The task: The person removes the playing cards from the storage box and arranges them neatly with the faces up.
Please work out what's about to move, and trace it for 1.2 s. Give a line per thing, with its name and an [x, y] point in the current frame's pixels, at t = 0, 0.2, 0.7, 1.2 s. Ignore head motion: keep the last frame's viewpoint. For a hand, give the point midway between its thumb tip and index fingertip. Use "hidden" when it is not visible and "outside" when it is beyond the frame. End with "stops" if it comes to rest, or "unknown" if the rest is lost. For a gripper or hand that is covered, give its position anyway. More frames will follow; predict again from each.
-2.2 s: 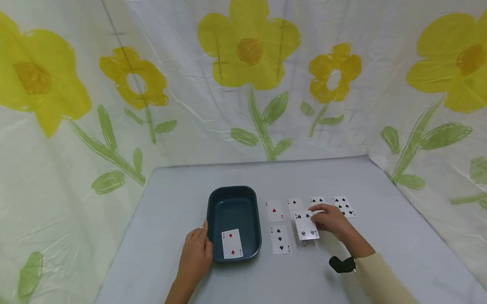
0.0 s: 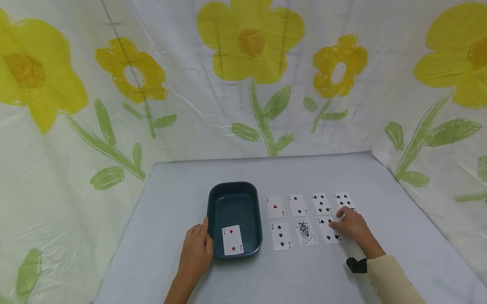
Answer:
right hand: [333, 223] [334, 222] [313, 201] [268, 198]

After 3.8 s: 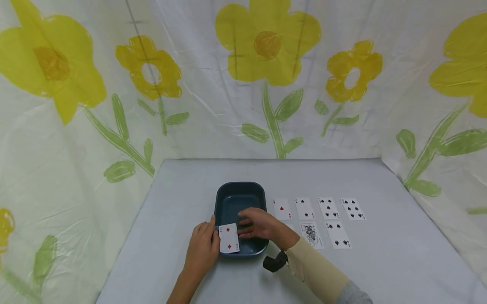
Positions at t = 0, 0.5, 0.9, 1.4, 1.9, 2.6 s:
two of diamonds playing card: [229, 238] [228, 237] [229, 232] [232, 226] [240, 222] [263, 218]
right hand: [237, 214] [226, 231] [227, 229] [231, 219] [240, 213] [265, 210]

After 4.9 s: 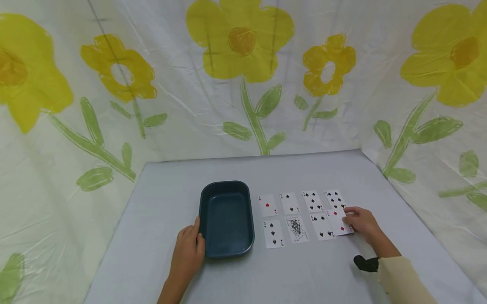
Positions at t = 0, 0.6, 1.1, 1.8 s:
two of diamonds playing card: [339, 221] [348, 222] stops
right hand: [342, 215] [352, 219] stops

